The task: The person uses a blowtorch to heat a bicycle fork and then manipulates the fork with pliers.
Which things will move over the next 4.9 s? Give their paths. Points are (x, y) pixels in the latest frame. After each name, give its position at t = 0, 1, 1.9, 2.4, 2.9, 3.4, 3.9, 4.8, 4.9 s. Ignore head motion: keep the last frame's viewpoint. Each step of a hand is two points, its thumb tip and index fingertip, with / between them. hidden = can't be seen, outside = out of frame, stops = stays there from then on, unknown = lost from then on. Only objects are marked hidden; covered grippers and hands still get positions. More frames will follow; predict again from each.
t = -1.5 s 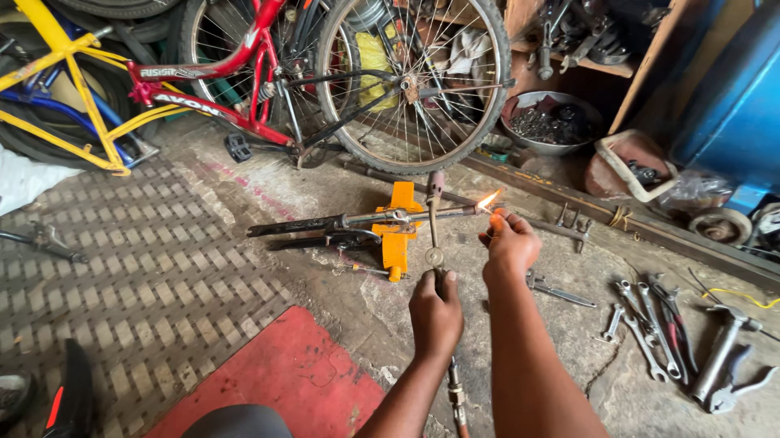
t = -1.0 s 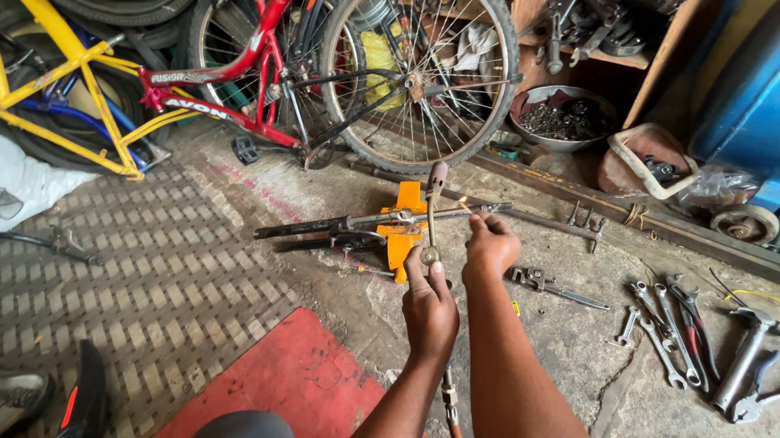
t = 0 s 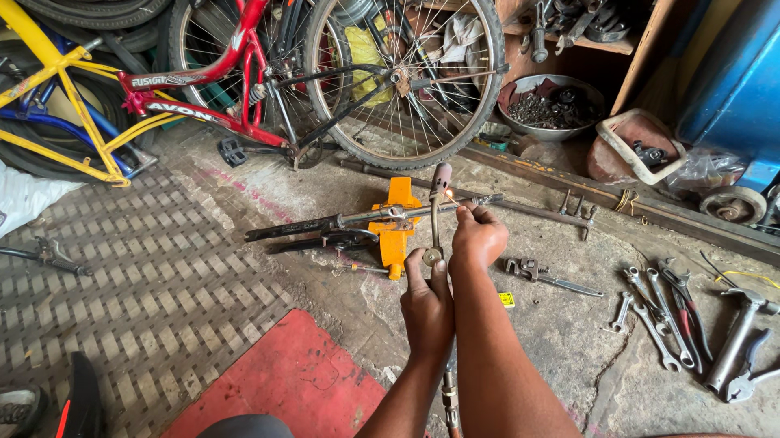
gas blowtorch with black handle and hose: (434, 257) (437, 258) (438, 259) (438, 257) (438, 257) (432, 261) (436, 264) (449, 262) (455, 263)
matchstick: (455, 201) (458, 201) (458, 199) (465, 201) (458, 200) (498, 234) (588, 177) hidden hidden
left hand: (440, 263)/(424, 252) (446, 263)/(429, 253) (447, 263)/(430, 254) (447, 262)/(429, 254) (446, 263)/(428, 251) (443, 264)/(427, 255) (448, 271)/(433, 259) (458, 272)/(442, 259) (464, 273)/(448, 258)
right hand: (463, 209)/(466, 208) (466, 207)/(469, 206) (467, 205)/(469, 204) (470, 206)/(474, 203) (465, 208)/(468, 205) (501, 239)/(506, 237) (612, 178)/(601, 187) (564, 209)/(579, 204) (543, 194)/(548, 181)

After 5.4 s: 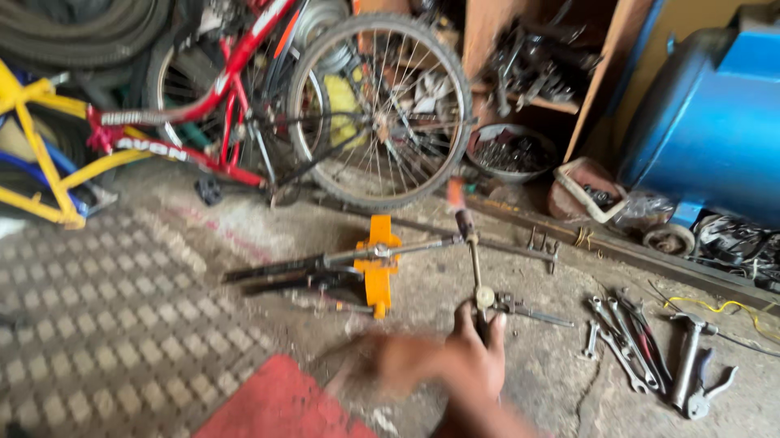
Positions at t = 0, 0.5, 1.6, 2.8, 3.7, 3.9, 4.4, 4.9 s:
gas blowtorch with black handle and hose: (484, 298) (480, 309) (432, 337) (449, 335) (451, 337) (452, 335) (452, 329) (457, 330)
left hand: (500, 320)/(473, 305) (491, 320)/(487, 311) (443, 345)/(446, 345) (450, 336)/(450, 337) (468, 344)/(466, 317) (565, 365)/(578, 349) (445, 326)/(442, 324) (448, 329)/(452, 331)
right hand: (367, 319)/(355, 292) (507, 238)/(502, 236) (432, 408)/(449, 398) (470, 383)/(480, 366) (470, 379)/(483, 360) (474, 383)/(485, 361) (472, 378)/(486, 358) (475, 376)/(487, 358)

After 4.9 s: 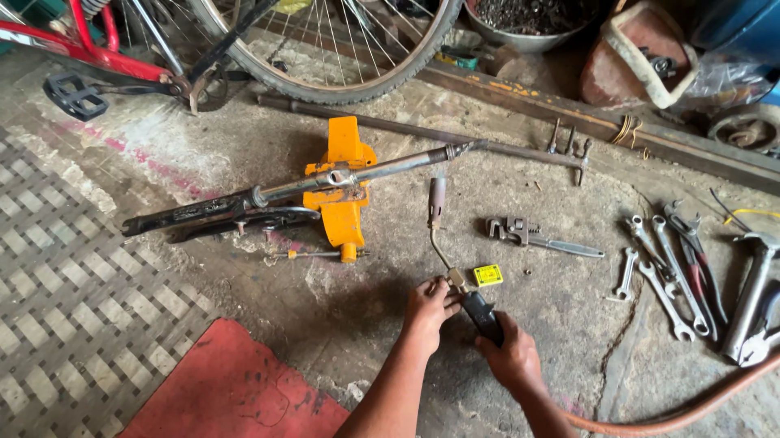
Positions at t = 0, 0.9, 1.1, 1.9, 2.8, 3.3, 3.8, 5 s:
gas blowtorch with black handle and hose: (457, 280) (452, 281) (452, 281) (445, 300) (452, 285) (448, 277) stops
left hand: (444, 279)/(451, 280) (441, 284)/(445, 284) (440, 285)/(445, 286) (483, 312)/(470, 308) (484, 322)/(461, 292) (481, 311)/(452, 287) stops

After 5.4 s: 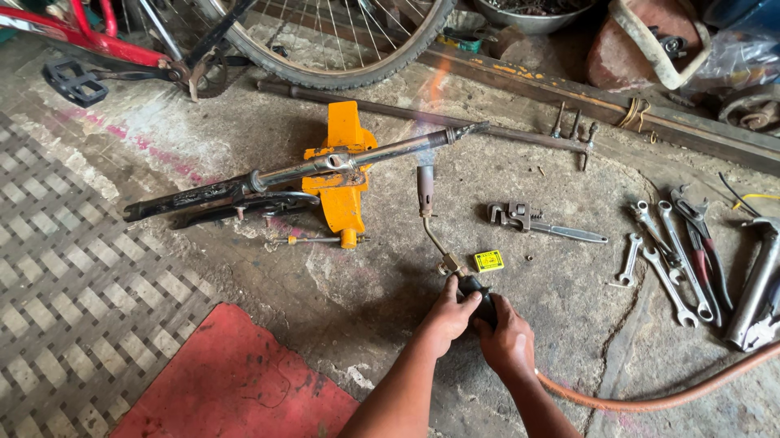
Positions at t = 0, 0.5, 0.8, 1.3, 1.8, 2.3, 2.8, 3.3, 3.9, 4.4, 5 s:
gas blowtorch with black handle and hose: (451, 263) (451, 268) (456, 266) (477, 230) (579, 178) (565, 160) (531, 167) (580, 145) (539, 172) (576, 154) (516, 170)
left hand: (479, 294)/(452, 274) (452, 270)/(453, 271) (454, 268)/(458, 270) (482, 230)/(475, 243) (565, 259)/(530, 245) (394, 222)/(385, 200) (385, 227)/(371, 209) (373, 191)/(367, 170) (334, 191)/(330, 190) (346, 193)/(341, 186) (327, 202)/(321, 194)
right hand: (479, 320)/(492, 296) (481, 325)/(496, 301) (479, 328)/(504, 289) (521, 285)/(522, 256) (634, 241)/(629, 226) (619, 214)/(614, 181) (596, 218)/(583, 182) (631, 201)/(626, 172) (602, 227)/(591, 187) (630, 207)/(625, 181) (573, 218)/(566, 186)

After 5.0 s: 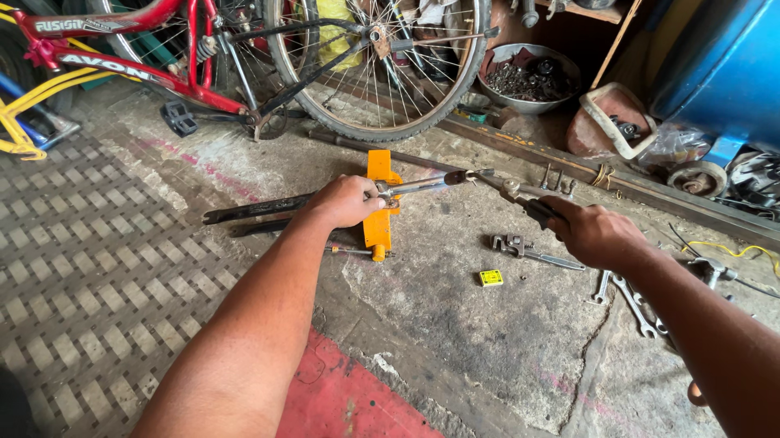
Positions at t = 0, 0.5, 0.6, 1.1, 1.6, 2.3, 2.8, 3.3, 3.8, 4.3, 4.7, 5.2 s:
gas blowtorch with black handle and hose: (511, 190) (499, 191) (501, 191) (514, 187) (497, 189) (522, 187) (536, 186) (542, 184) (540, 185) (519, 201) (516, 197) (527, 194)
left hand: (381, 203)/(375, 200) (376, 207)/(370, 203) (389, 207)/(380, 205) (609, 399)/(559, 347) outside/(613, 397) (540, 274)/(511, 253) (361, 228)/(350, 216) (372, 226)/(367, 211) (370, 228)/(365, 216) (477, 236)/(466, 217) (550, 230)/(536, 256) (553, 227)/(564, 235)
right hand: (548, 220)/(543, 202) (537, 221)/(533, 203) (537, 220)/(533, 202) (548, 216)/(544, 196) (532, 218)/(528, 199) (557, 215)/(553, 201) (571, 216)/(567, 205) (574, 214)/(573, 204) (574, 213)/(572, 203) (553, 227)/(551, 220) (552, 228)/(550, 215) (589, 237)/(584, 227)

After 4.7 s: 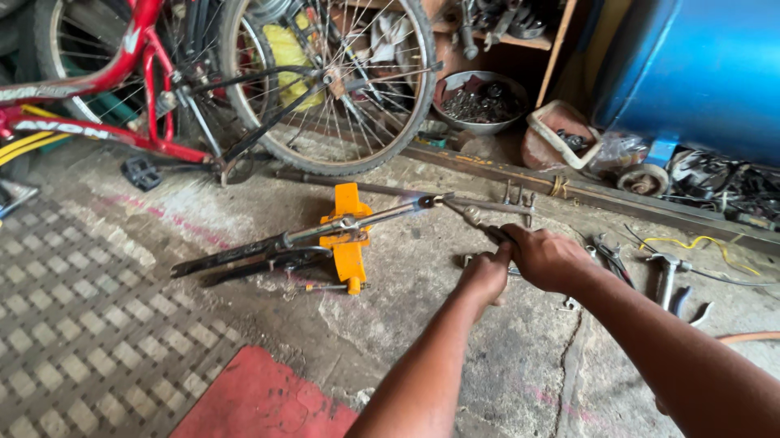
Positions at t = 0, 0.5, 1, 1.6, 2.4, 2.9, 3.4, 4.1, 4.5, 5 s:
gas blowtorch with black handle and hose: (473, 217) (482, 213) (476, 218) (467, 234) (469, 227) (466, 231) (464, 234) (464, 233) (456, 235) (454, 237)
left hand: (507, 245)/(499, 270) (508, 242)/(520, 248) (508, 246)/(508, 253) (499, 255)/(503, 262) (499, 254)/(511, 263) (492, 257)/(506, 259) (488, 254)/(499, 253) (485, 258)/(496, 256) (478, 254)/(486, 252) (478, 258)/(480, 252)
right hand: (508, 243)/(506, 230) (540, 249)/(536, 240) (649, 243)/(641, 224) (480, 215)/(487, 196) (462, 241)/(474, 227) (457, 241)/(470, 231) (454, 245)/(469, 232) (456, 242)/(464, 229) (448, 244)/(457, 231) (445, 246)/(454, 235)

